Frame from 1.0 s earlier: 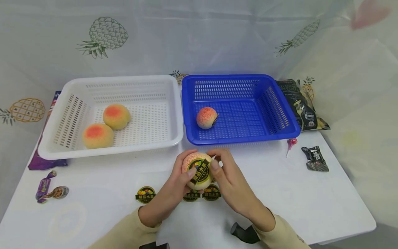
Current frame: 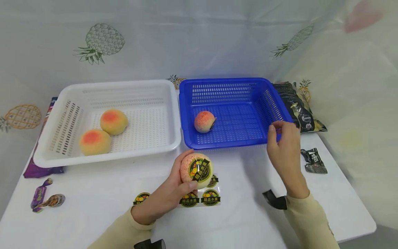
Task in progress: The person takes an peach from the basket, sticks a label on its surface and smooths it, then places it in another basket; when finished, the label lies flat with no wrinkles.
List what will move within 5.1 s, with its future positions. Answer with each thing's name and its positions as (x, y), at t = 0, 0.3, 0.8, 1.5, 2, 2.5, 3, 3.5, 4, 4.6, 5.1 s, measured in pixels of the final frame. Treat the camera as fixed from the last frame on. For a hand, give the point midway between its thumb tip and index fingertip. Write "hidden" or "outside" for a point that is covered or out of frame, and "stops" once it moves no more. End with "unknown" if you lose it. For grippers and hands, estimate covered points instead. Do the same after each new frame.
red speckled peach: (196, 170) (200, 141) (206, 93) (205, 101) (207, 103) (207, 107) (217, 107) stops
round black and gold label: (200, 169) (211, 142) (216, 95) hidden hidden hidden hidden hidden hidden hidden hidden
left hand: (195, 166) (204, 139) (211, 92) (208, 96) (206, 97) (209, 92) (115, 128) (52, 161) stops
right hand: (275, 126) (285, 114) (283, 115) (281, 118) (281, 119) (281, 120) (280, 120) (260, 116) (142, 109) (106, 118) (103, 124)

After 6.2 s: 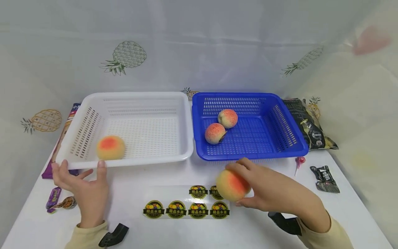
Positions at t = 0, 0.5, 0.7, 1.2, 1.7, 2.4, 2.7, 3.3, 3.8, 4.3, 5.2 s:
yellow peach with red blush: (233, 185) (244, 189) (245, 189) (247, 187) stops
sheet of round labels: (187, 201) (187, 201) (187, 201) (187, 201) (186, 198) (179, 208) (181, 205) (181, 208) (192, 203) (190, 207) (181, 199)
round black and gold label: (198, 192) (198, 192) (198, 192) (198, 192) (199, 191) (192, 205) (195, 204) (198, 190) (197, 181) (191, 188) (221, 175)
round black and gold label: (215, 192) (215, 192) (215, 192) (215, 192) (217, 191) (212, 213) (216, 210) (211, 184) (207, 161) (188, 180) (203, 176)
left hand: (80, 163) (80, 163) (77, 165) (146, 193) (148, 194) (144, 195) (144, 188) (185, 204) (192, 197) (194, 208) (174, 185)
right hand: (232, 189) (247, 191) (248, 191) (248, 186) (211, 191) (192, 201) (196, 205) (197, 187) (195, 196) (197, 201) (242, 174)

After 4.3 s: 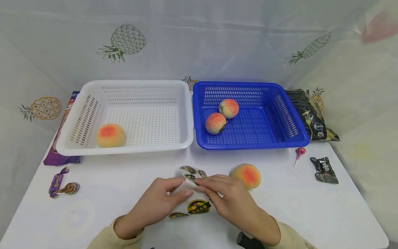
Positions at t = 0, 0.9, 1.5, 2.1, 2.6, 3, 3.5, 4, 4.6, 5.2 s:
yellow peach with red blush: (246, 176) (246, 176) (250, 176) (235, 180) (213, 176) (213, 180) (208, 176) (208, 175) (211, 170) (211, 174)
sheet of round labels: (190, 196) (180, 186) stops
round black and gold label: (191, 178) (222, 165) (242, 157) (252, 157) (238, 159) (223, 163) (211, 168) (210, 170) (210, 170) (211, 177)
round black and gold label: (188, 169) (203, 166) stops
left hand: (193, 197) (174, 175) (256, 183) (229, 173) (212, 176) (209, 185) (208, 184) (206, 184) (206, 175) (209, 175)
right hand: (197, 190) (242, 165) (256, 160) (265, 160) (250, 164) (237, 171) (218, 180) (218, 181) (220, 172) (219, 178)

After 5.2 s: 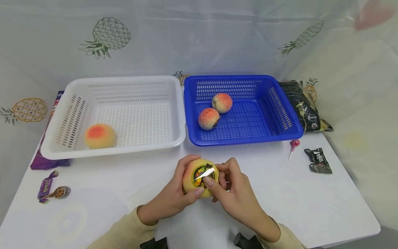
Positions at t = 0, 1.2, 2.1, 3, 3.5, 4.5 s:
yellow peach with red blush: (201, 178) (202, 182) (200, 180) (229, 116) (222, 126) (218, 128)
round black and gold label: (204, 176) (206, 184) (203, 182) (238, 120) (231, 126) (227, 129)
left hand: (202, 175) (204, 176) (203, 171) (240, 116) (230, 124) (224, 124)
right hand: (212, 178) (216, 175) (221, 170) (297, 114) stops

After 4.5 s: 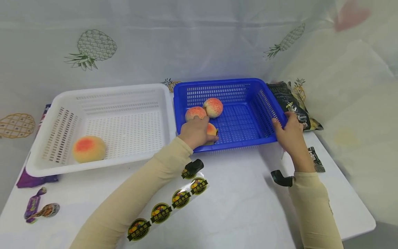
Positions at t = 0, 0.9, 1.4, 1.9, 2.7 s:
left hand: (214, 129) (74, 167) (71, 167) stops
right hand: (286, 114) (270, 105) (118, 122) (69, 149) (74, 145)

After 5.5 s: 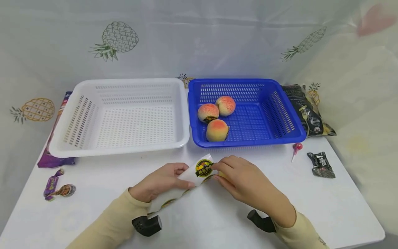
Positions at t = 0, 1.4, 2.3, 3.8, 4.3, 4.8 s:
yellow peach with red blush: (233, 171) (233, 171) (233, 171) (230, 173) (220, 170) (210, 173)
sheet of round labels: (183, 185) (182, 202) (169, 190) (172, 192) stops
round black and gold label: (204, 168) (202, 167) (223, 166) (256, 159) (254, 158) (217, 162)
left hand: (194, 185) (202, 184) (183, 179) (233, 177) (222, 165) (205, 161)
right hand: (214, 176) (208, 179) (235, 171) (270, 166) (266, 164) (231, 168)

